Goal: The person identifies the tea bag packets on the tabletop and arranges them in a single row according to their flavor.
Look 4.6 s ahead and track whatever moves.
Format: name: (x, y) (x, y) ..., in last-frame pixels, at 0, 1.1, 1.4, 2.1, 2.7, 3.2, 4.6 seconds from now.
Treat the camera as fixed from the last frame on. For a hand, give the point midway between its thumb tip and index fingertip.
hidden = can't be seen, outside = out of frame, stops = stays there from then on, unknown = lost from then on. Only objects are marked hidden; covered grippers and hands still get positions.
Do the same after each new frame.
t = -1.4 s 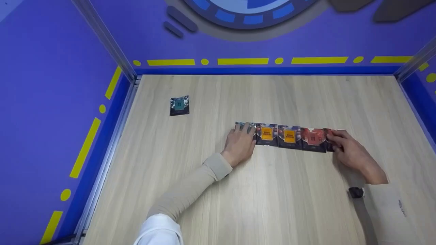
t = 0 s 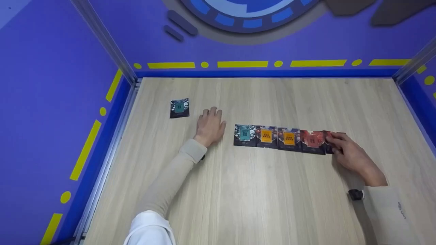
teal and black tea bag packet: (179, 108) (179, 107) (178, 108) (179, 109) (185, 114) (196, 121) (216, 130)
left hand: (225, 119) (191, 109) (189, 108) (190, 110) (196, 115) (207, 123) (226, 131)

